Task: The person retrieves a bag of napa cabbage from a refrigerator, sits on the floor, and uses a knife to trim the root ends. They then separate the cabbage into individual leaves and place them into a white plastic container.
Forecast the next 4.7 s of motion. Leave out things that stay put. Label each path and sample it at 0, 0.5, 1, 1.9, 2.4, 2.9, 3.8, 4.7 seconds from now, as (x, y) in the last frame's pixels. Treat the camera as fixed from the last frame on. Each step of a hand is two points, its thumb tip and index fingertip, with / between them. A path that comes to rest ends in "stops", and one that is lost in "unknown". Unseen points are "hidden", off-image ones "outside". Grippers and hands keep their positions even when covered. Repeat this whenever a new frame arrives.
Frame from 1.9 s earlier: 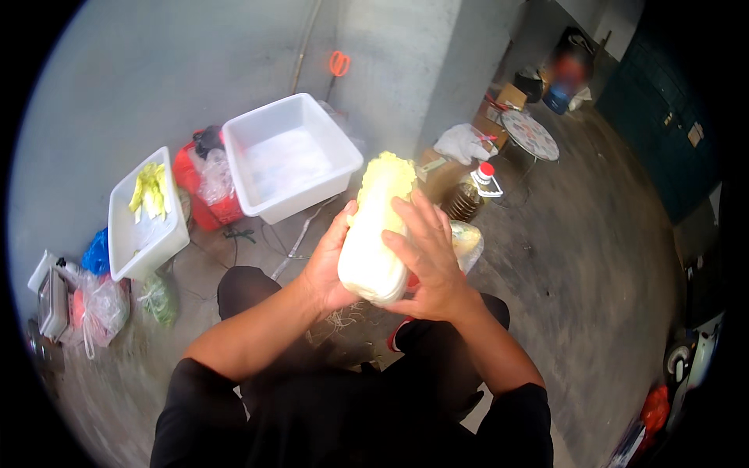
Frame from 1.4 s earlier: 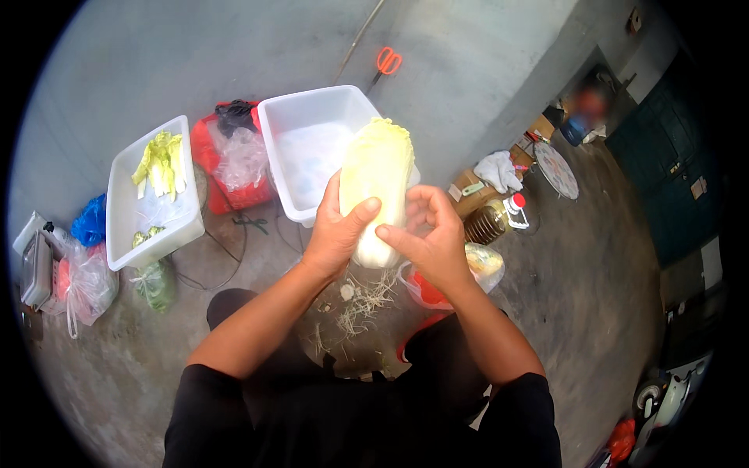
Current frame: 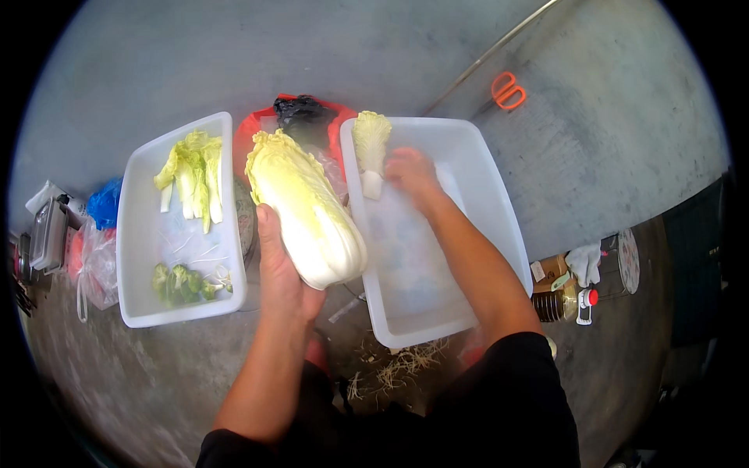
napa cabbage head: (304, 211) (362, 188) (338, 194) (301, 189) (314, 189) (336, 176) (344, 160) (316, 170)
napa cabbage leaf: hidden hidden (336, 170) (387, 134) (398, 137) stops
napa cabbage leaf: hidden hidden hidden hidden hidden hidden (397, 138) (418, 146)
left hand: (256, 207)/(295, 179) (318, 190)/(350, 169) (322, 196)/(347, 169) (272, 185)/(297, 164) (282, 187)/(311, 163) (315, 188)/(331, 158) (374, 208)/(309, 160) (341, 185)/(305, 163)
right hand: (389, 166)/(394, 152) (407, 194)/(382, 185) (388, 209)/(386, 158) (404, 179)/(404, 146) (415, 176)/(413, 151) (395, 184)/(359, 171) (418, 174)/(418, 135) (412, 172)/(434, 153)

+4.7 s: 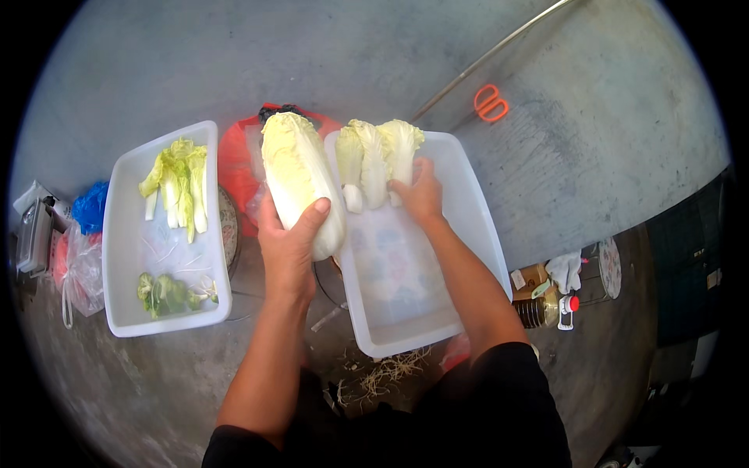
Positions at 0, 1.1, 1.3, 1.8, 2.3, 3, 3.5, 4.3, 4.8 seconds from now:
napa cabbage head: (301, 184) (351, 175) (327, 177) (322, 174) (305, 177) (313, 176) (321, 179) (331, 186) (344, 182)
napa cabbage leaf: hidden hidden hidden (352, 185) (435, 117) (429, 158) stops
left hand: (325, 200)/(290, 177) (332, 205)/(334, 182) (339, 211)/(340, 185) (354, 208)/(319, 179) (328, 192)/(313, 179) (329, 189)/(316, 175) (334, 193)/(324, 176) (316, 199)/(339, 180) (368, 220)/(349, 185)
right hand: (394, 183)/(416, 165) (394, 186)/(367, 164) (351, 229)/(373, 170) (359, 225)/(372, 190) (441, 152)/(447, 142) (424, 187)/(428, 171) (427, 187)/(441, 160) (397, 191)/(377, 180) (368, 224)/(387, 201)

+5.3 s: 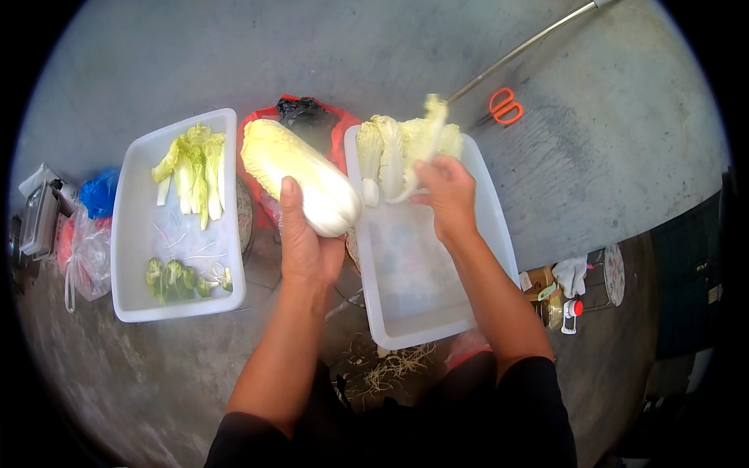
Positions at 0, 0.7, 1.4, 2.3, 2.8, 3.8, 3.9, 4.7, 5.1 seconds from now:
napa cabbage head: (301, 178) (305, 177) (437, 203) (420, 265) stops
napa cabbage leaf: (414, 146) (414, 146) (414, 146) (416, 155) (435, 129) (561, 412) (566, 413) (573, 390) (566, 400)
napa cabbage leaf: (426, 149) (375, 148) (374, 159) stops
knife with pale green handle: (547, 291) (547, 291) (547, 291) (547, 291) (547, 291) (547, 291) (547, 291) (523, 309) (553, 392)
left hand: (279, 180)/(308, 164) (282, 179)/(309, 164) (437, 252)/(402, 190) (358, 200)/(358, 182) (370, 207)/(369, 189) (530, 375)/(538, 362) (533, 356)/(540, 342) (502, 322)/(504, 310) (528, 398)/(537, 383)
right hand: (412, 167)/(420, 165) (366, 184)/(376, 167) (430, 231)/(436, 182) (419, 173)/(428, 174) (430, 145)/(438, 145) (533, 405)/(537, 388) (543, 400)/(544, 386) (550, 385)/(549, 370) (540, 392)/(545, 379)

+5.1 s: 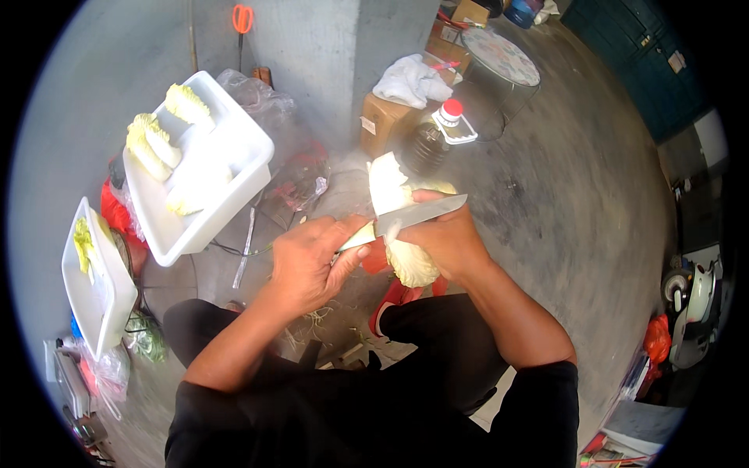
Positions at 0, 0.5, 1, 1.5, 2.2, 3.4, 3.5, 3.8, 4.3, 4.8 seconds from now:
napa cabbage leaf: (400, 222) (381, 231) (386, 228) (392, 233) (394, 219) (432, 194) (431, 193) (407, 207) (236, 154) (164, 109)
knife with pale green handle: (398, 220) (378, 212) (388, 210) (354, 212) (347, 183) (384, 108) (382, 107) (377, 113) stops
left hand: (364, 247)/(362, 221) (343, 243)/(338, 216) (355, 237)/(348, 214) (360, 235)/(350, 224) (349, 197)/(348, 198) (384, 114)/(377, 102) (383, 115)/(376, 102) (396, 162)/(401, 154) (218, 184)/(220, 176) (192, 232)/(187, 219)
right hand: (393, 230)/(391, 211) (375, 230)/(375, 218) (379, 227)/(377, 206) (380, 225)/(379, 211) (384, 225)/(388, 205) (432, 215)/(427, 196) (432, 213)/(426, 194) (412, 202)/(404, 183) (305, 169)/(302, 155) (177, 107)/(179, 90)

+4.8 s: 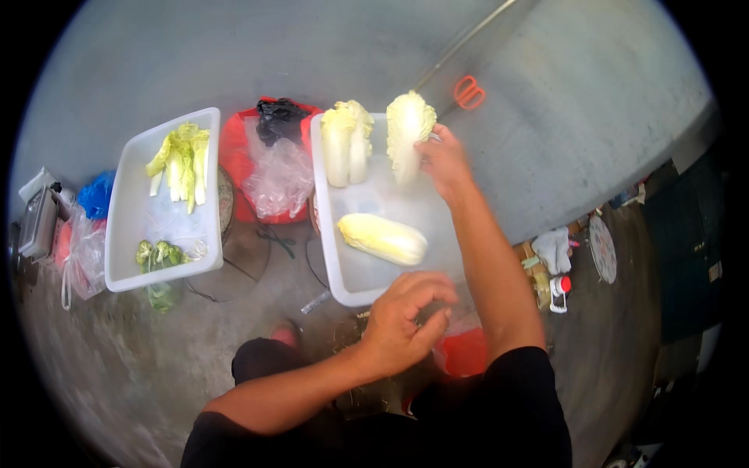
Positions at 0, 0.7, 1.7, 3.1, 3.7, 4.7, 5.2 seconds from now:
napa cabbage leaf: hidden hidden hidden (338, 148) (338, 148) (336, 149) (333, 131)
napa cabbage leaf: (408, 135) (385, 137) (380, 141) stops
napa cabbage leaf: (337, 146) (337, 146) (335, 144) (415, 144) stops
left hand: (445, 312)/(449, 298) (446, 292)/(449, 282) (434, 272)/(436, 263) (432, 275)/(434, 266) (436, 276)/(435, 266) (415, 261)/(419, 250) (413, 257)/(414, 248)
right hand: (417, 143)/(420, 126) (393, 148)/(400, 138) (347, 160)/(354, 149) (411, 155)/(425, 139) (423, 146)/(425, 129) (340, 121)/(337, 122) (346, 112)/(341, 108)

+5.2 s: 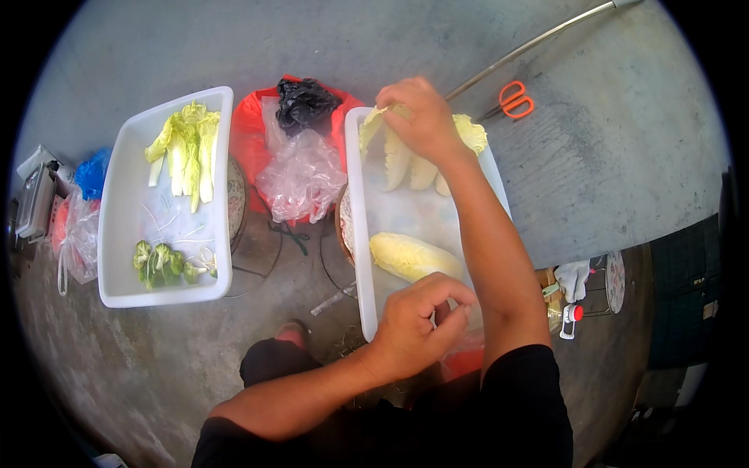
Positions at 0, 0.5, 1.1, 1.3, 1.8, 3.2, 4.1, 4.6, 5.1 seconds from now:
napa cabbage leaf: (372, 131) (419, 118) (460, 176) (490, 210) (508, 261) (497, 213) (390, 166) (379, 168) (375, 168)
left hand: (462, 310)/(465, 301) (395, 220)/(353, 162) (423, 244)/(435, 230) (432, 260)/(461, 254) (470, 311)/(478, 311) (458, 392)/(460, 382) (453, 416)/(456, 404) (449, 422)/(457, 406) (448, 420)/(455, 405)
right hand: (392, 112)/(386, 106) (462, 92)/(458, 84) (463, 204)/(456, 173) (482, 235)/(479, 205) (503, 283)/(500, 248) (486, 236)/(484, 213) (399, 179)/(399, 175) (392, 178)/(395, 177) (399, 181)/(402, 172)

